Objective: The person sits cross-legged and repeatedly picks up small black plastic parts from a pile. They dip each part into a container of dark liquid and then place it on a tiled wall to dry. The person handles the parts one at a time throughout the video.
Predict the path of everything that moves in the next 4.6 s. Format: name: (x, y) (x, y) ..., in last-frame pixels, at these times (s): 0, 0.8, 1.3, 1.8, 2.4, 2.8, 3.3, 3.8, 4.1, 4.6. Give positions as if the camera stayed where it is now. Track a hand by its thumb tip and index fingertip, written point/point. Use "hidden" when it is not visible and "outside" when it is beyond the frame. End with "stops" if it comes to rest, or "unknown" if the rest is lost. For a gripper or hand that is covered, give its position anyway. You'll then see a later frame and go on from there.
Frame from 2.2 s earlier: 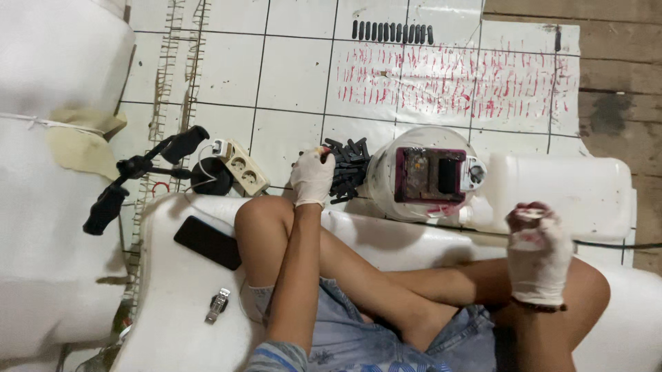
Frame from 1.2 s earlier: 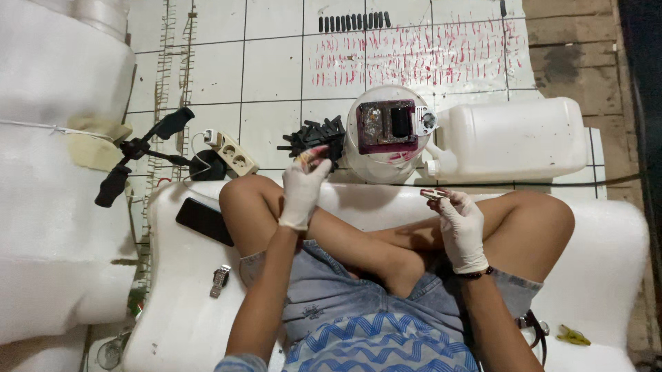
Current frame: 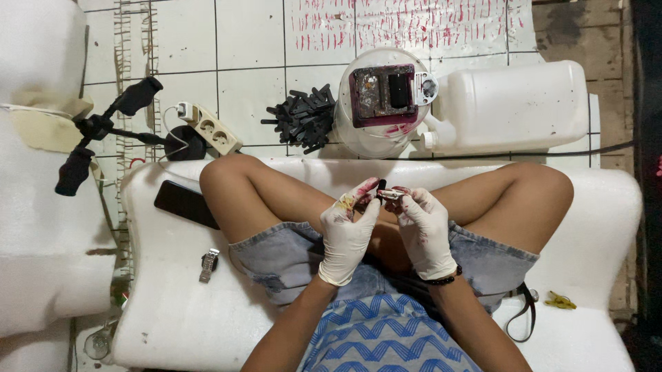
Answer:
stained white clothespin: (391, 194) (392, 198) (392, 199) (392, 201) (414, 186) (421, 83) (411, 83) (413, 81) (416, 80) (419, 84)
small black plastic strip: (381, 189) (380, 193) (381, 193) (377, 197) (396, 185) (405, 85) (396, 86) (400, 83) (404, 84) (407, 86)
left hand: (378, 198)/(373, 177) (380, 201)/(376, 176) (380, 203)/(376, 178) (386, 204)/(378, 195) (379, 193)/(380, 173) (316, 124)/(317, 118) (321, 125)/(322, 118) stops
right hand: (400, 195)/(402, 193) (404, 199)/(403, 196) (402, 197)/(402, 193) (392, 205)/(394, 192) (417, 189)/(421, 176) (417, 90)/(426, 66) (411, 91)/(417, 67) (411, 86)/(414, 69) (417, 82)/(418, 70) (422, 84)/(433, 71)

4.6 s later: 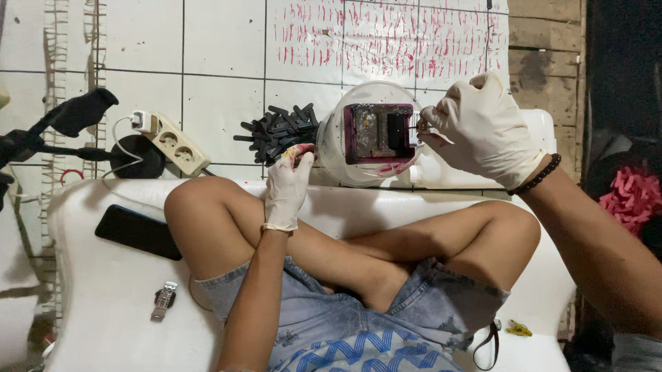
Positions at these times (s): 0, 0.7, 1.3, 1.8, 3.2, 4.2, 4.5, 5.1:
stained white clothespin: (422, 128) (425, 126) (401, 220) (399, 231) (395, 248) (410, 121) (402, 127) (413, 126)
small black plastic strip: (410, 128) (414, 127) (395, 213) (389, 221) (374, 247) (394, 121) (386, 127) (397, 127)
left hand: (310, 150)/(311, 142) (307, 156)/(311, 149) (392, 230)/(384, 220) (384, 227)/(377, 223) (374, 248)/(368, 244) (306, 151)/(307, 141) stops
right hand: (425, 128)/(440, 118) (428, 128)/(437, 117) (409, 220)/(396, 213) (405, 229)/(396, 230) (395, 253)/(402, 236) (411, 128)/(421, 108) (402, 134)/(409, 113) (411, 132)/(416, 116)

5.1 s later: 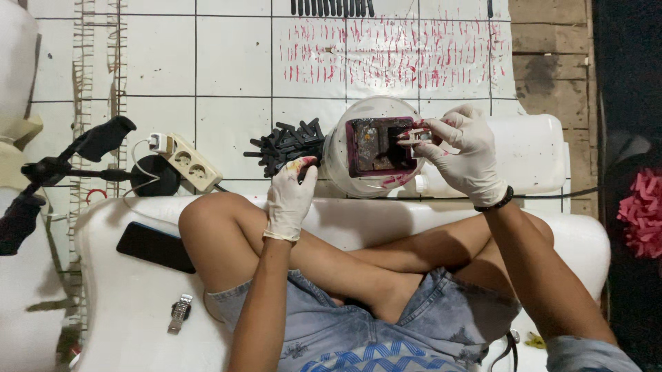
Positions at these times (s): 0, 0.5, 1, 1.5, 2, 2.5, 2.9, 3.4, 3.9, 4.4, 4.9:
stained white clothespin: (414, 137) (419, 139) (422, 136) (414, 140) (448, 69) (403, 9) (387, 1) (384, 10) stops
small black plastic strip: (398, 138) (405, 142) (409, 140) (406, 142) (436, 75) (395, 10) (380, 3) (380, 7) stops
left hand: (313, 167)/(314, 156) (315, 167)/(316, 158) (317, 167)/(317, 159) (318, 167)/(318, 159) (313, 160)/(319, 155) (305, 145)/(312, 141) (307, 144)/(314, 140) stops
right hand: (412, 144)/(416, 127) (417, 143)/(422, 130) (424, 138)/(432, 130) (411, 142)/(428, 130) (457, 62)/(458, 66) (406, 5)/(407, 5) outside/(396, 1) outside/(401, 7) stops

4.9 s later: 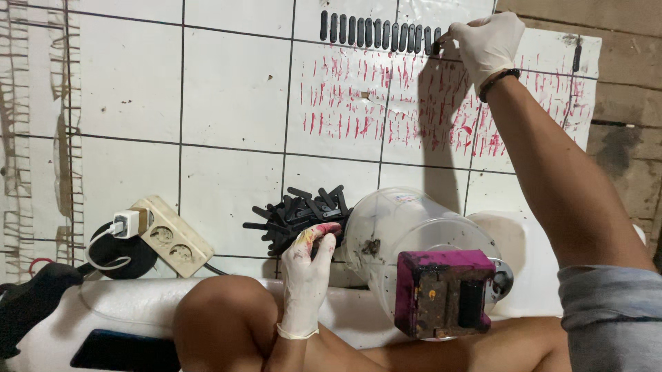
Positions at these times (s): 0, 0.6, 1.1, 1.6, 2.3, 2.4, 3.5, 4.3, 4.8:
stained white clothespin: (443, 38) (442, 36) (458, 37) (569, 213) (476, 358) (475, 355) (470, 353) outside outside
small black plastic strip: hidden hidden hidden hidden hidden hidden (312, 245) outside outside
left hand: (328, 236)/(337, 227) (328, 236)/(337, 227) (327, 235)/(338, 226) (315, 241)/(322, 230) (311, 231)/(307, 217) (307, 228)/(305, 215) (318, 254)/(313, 227) outside outside
right hand: (450, 28)/(456, 39) (450, 26)/(459, 40) (454, 37)/(464, 40) (590, 219)/(582, 199) (479, 364)/(480, 346) (477, 362)/(478, 345) (471, 359)/(473, 340) outside outside

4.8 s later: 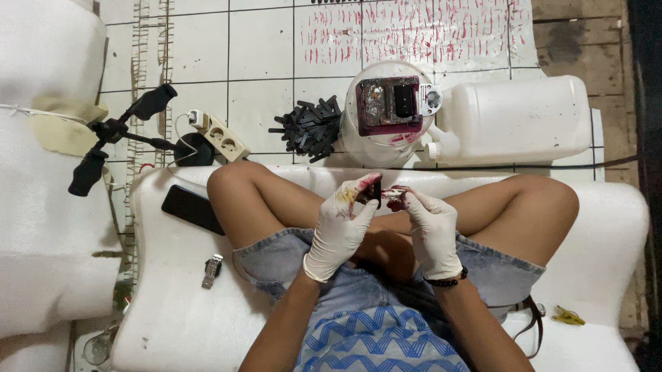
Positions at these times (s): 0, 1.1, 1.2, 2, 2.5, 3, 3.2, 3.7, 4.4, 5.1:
stained white clothespin: (392, 194) (390, 196) (392, 194) (396, 195) (433, 104) (415, 101) (416, 100) stops
small black plastic strip: (378, 193) (378, 194) (381, 194) (381, 187) (417, 105) (401, 102) (402, 101) (404, 93) (410, 97) (409, 97)
left hand: (381, 199)/(378, 177) (379, 202)/(376, 176) (370, 194)/(370, 171) (384, 193)/(380, 184) (331, 126)/(331, 114) (326, 124)/(326, 116) (328, 125)/(327, 116) (328, 125)/(328, 117) (328, 127)/(330, 121) (329, 128)/(332, 123)
right hand: (397, 191)/(397, 184) (392, 193)/(392, 186) (397, 192)/(397, 187) (397, 200)/(401, 187) (431, 111)/(440, 88) (415, 110)/(420, 87) (418, 107)/(421, 86) (418, 96)/(418, 78) (424, 90)/(443, 86) (417, 91)/(436, 79)

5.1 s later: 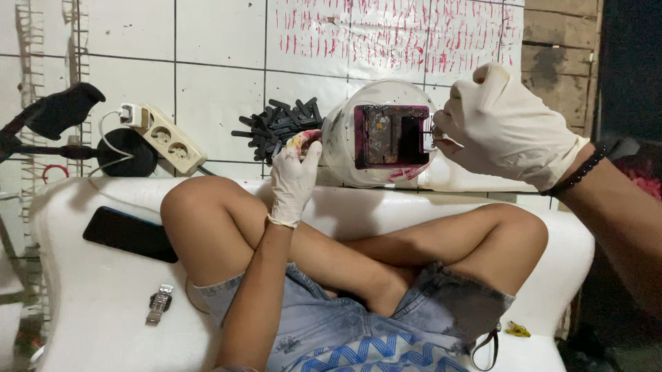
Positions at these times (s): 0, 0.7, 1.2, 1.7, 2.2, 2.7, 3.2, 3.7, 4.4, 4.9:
stained white clothespin: (437, 132) (465, 173) (413, 236) (427, 240) (436, 284) (430, 282) (432, 288) (441, 215) (426, 138) (440, 139)
small black plastic strip: (426, 132) (453, 169) (407, 228) (403, 241) (423, 294) (414, 288) (412, 286) (425, 212) (410, 136) (424, 138)
left hand: (317, 143)/(318, 135) (368, 187)/(368, 174) (403, 239)/(394, 227) (397, 240)/(391, 239) (424, 295)/(414, 288) (423, 297)/(408, 290) (413, 289)/(399, 285) (349, 206)/(350, 183) (305, 145)/(303, 133) (307, 147)/(305, 135)
right hand: (437, 128)/(460, 118) (475, 177)/(473, 177) (417, 242)/(410, 232) (434, 246)/(435, 236) (442, 289)/(450, 274) (440, 291)/(443, 272) (438, 290)/(442, 272) (441, 221)/(445, 204) (428, 144)/(436, 124) (437, 145)/(444, 125)

